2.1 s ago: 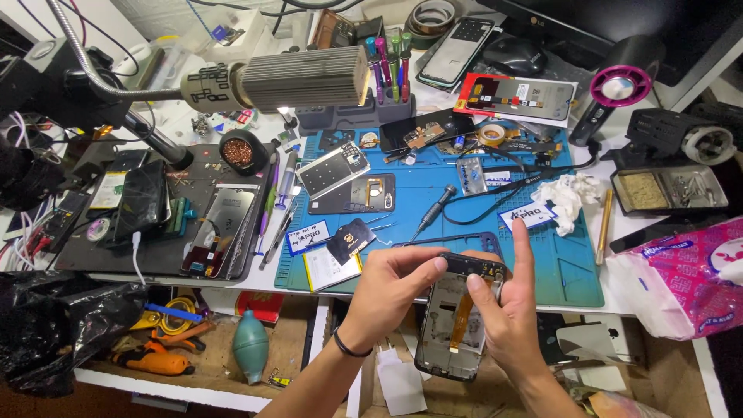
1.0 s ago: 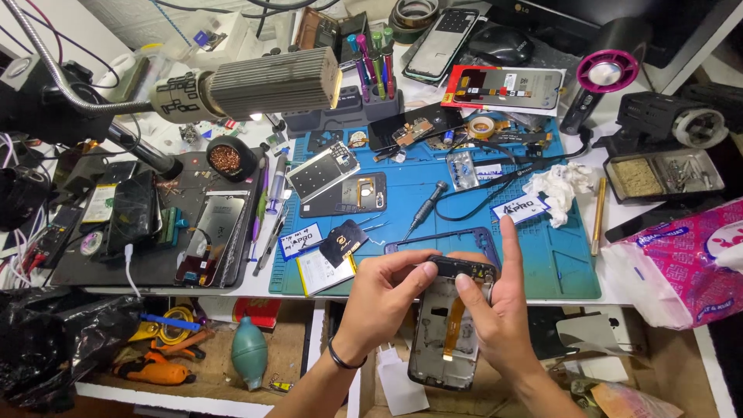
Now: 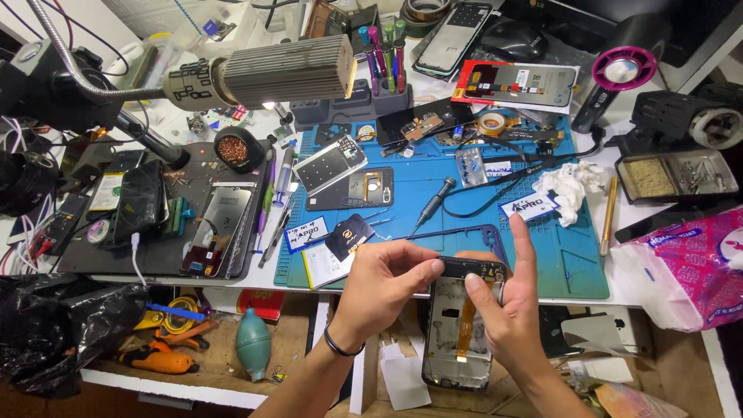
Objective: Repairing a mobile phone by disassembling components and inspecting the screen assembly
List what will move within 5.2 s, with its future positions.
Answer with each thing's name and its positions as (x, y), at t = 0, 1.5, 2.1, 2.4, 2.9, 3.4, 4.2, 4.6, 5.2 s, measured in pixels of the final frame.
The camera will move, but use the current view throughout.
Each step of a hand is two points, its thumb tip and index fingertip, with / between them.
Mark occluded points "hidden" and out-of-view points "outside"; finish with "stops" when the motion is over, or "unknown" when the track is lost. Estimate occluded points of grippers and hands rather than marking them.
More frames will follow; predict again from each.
phone chassis with orange flex cable: (463, 324) (461, 323) (460, 325) (456, 329) (438, 290) (454, 255) (486, 269) (504, 274) (523, 276)
left hand: (441, 265)/(441, 264) (433, 278)/(436, 275) (439, 282)/(437, 283) (434, 283)/(431, 273) (399, 267)/(403, 248) (415, 308)/(417, 300) (432, 331)/(427, 335) (422, 314)/(421, 322) (411, 292)/(411, 288)
right hand: (472, 280)/(517, 217) (467, 296)/(518, 233) (462, 303)/(517, 245) (462, 288)/(508, 222) (507, 267)/(503, 212) (516, 261)/(441, 287) (538, 312)/(431, 285) (531, 334)/(443, 280) (481, 331)/(463, 257)

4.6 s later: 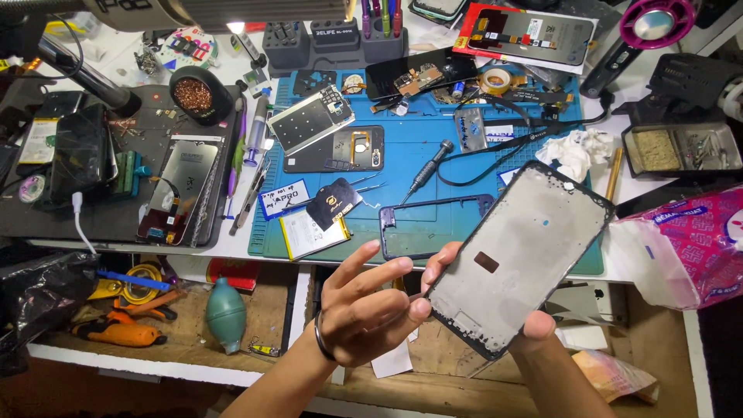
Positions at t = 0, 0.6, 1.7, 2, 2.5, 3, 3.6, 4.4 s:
phone chassis with orange flex cable: (519, 259) (540, 263) (538, 271) (534, 272) (523, 267) (530, 254) (528, 254) (516, 248)
left hand: (420, 298)/(419, 308) (408, 273)/(410, 271) (397, 291)/(408, 284) (398, 289)/(408, 284) (401, 288)/(412, 283) (400, 285)/(416, 276) (410, 297)/(426, 293) (412, 295)/(434, 299)
right hand: (550, 331)/(445, 261) (490, 323)/(470, 236) (475, 315)/(490, 232) (478, 320)/(485, 234) (481, 322)/(473, 235) (500, 316)/(482, 236) (512, 326)/(458, 245) (522, 309)/(452, 245)

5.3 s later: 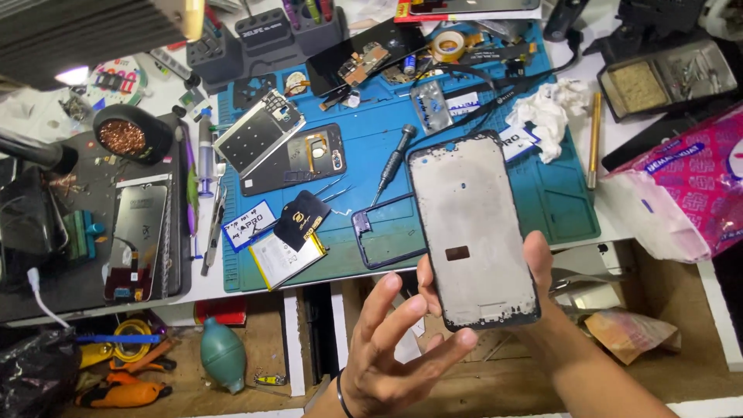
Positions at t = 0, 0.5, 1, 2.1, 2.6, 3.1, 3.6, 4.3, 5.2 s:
phone chassis with orange flex cable: (474, 232) (475, 233) (471, 222) (459, 234) (456, 228) (451, 241) (432, 204) (523, 231) (532, 232)
left hand: (423, 327)/(467, 337) (433, 305)/(473, 333) (431, 323)/(454, 316) (425, 319)/(455, 310) (429, 308)/(441, 294) (427, 303)/(425, 303) (395, 291)/(393, 274) (463, 311)/(459, 275) (468, 309)/(466, 266)
right hand: (543, 237)/(423, 277) (547, 241)/(435, 269) (517, 224)/(426, 243) (521, 240)/(412, 275) (495, 242)/(411, 257) (462, 275)/(407, 268) (453, 304)/(421, 232) (501, 260)/(453, 213) (513, 254)/(463, 214)

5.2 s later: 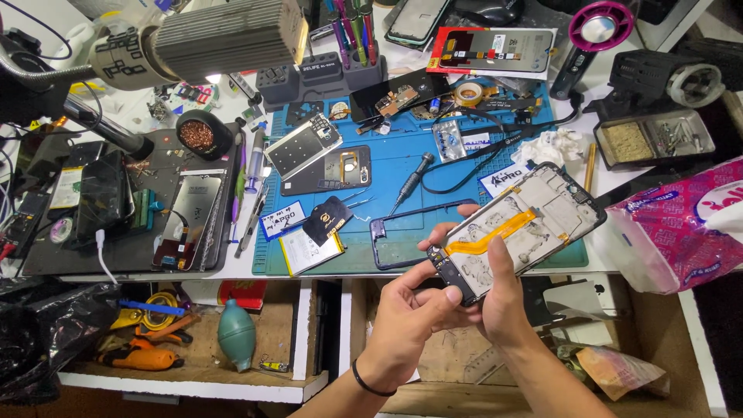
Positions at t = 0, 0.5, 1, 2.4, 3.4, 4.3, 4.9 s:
phone chassis with orange flex cable: (517, 233) (470, 247) (592, 202) (451, 252) (464, 252) (461, 255) (472, 260)
left hand: (458, 292)/(463, 264) (415, 306)/(426, 280) (421, 294)/(431, 269) (405, 247)/(420, 239) (381, 123)/(364, 89) (391, 118)/(376, 65) (391, 117)/(378, 64)
right hand: (496, 243)/(463, 216) (444, 301)/(419, 227) (645, 247)/(554, 172) (505, 261)/(411, 247) (524, 224)/(416, 240) (516, 224)/(410, 249) (526, 227)/(417, 249)

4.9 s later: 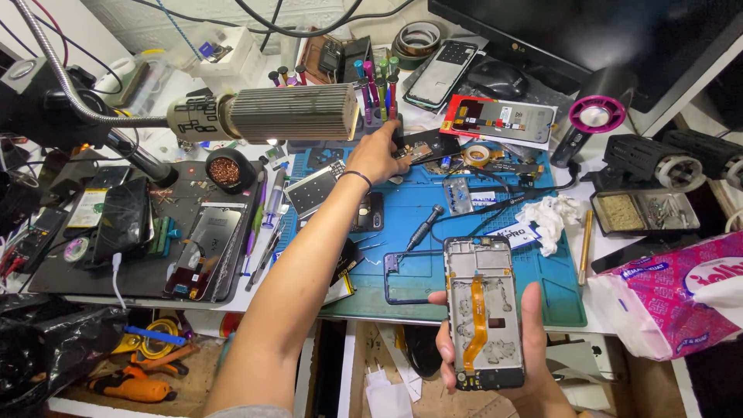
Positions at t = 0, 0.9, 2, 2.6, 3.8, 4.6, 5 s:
phone chassis with orange flex cable: (484, 313) (476, 313) (468, 321) (465, 322) (465, 325) (464, 325) (459, 327)
phone motherboard with copper shields: (412, 152) (402, 148) (458, 264) (460, 267) (460, 271) (458, 272) (451, 273)
left hand: (408, 169)/(399, 122) (399, 162)/(384, 124) (430, 287)/(440, 220) (436, 289)/(447, 221) (436, 294)/(445, 221) (416, 280)/(417, 237) (433, 281)/(442, 271)
right hand: (535, 286)/(432, 298) (530, 285)/(424, 292) (515, 297)/(422, 295) (519, 301)/(422, 302) (515, 307)/(419, 307) (516, 304)/(419, 315) (507, 312)/(416, 332)

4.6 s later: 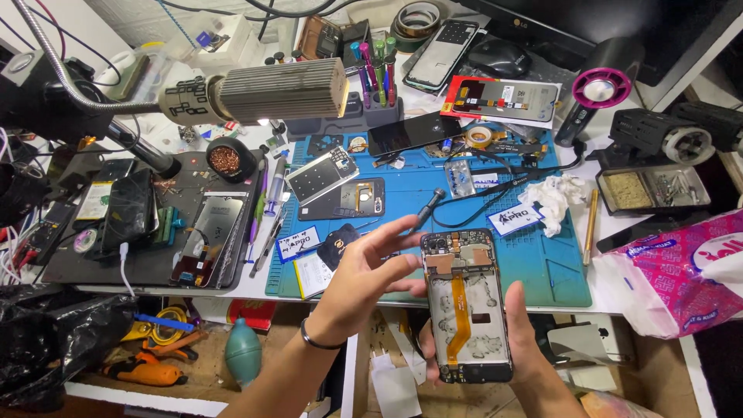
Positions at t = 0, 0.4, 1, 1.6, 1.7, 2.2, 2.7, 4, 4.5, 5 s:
phone chassis with orange flex cable: (467, 307) (461, 309) (453, 312) (453, 306) (456, 308) (460, 312) stops
phone motherboard with copper shields: (459, 253) (453, 255) (449, 261) (455, 259) (458, 262) (462, 267) (462, 267) (455, 278) (455, 276) (459, 273)
left hand: (417, 262)/(418, 220) (434, 263)/(444, 253) (431, 271)/(421, 292) (435, 267)/(434, 276) (438, 271)/(436, 279) (431, 277)/(438, 288) (420, 289)/(447, 276) (445, 297)/(437, 280) (448, 288)/(431, 285) (452, 287)/(436, 276)
right hand: (519, 285)/(421, 298) (509, 293)/(418, 315) (483, 315)/(415, 341) (476, 289)/(460, 258) (474, 286)/(458, 255) (475, 276)/(464, 247) (477, 275)/(463, 247) (469, 285)/(454, 254) (468, 285)/(454, 255) (472, 283)/(459, 251)

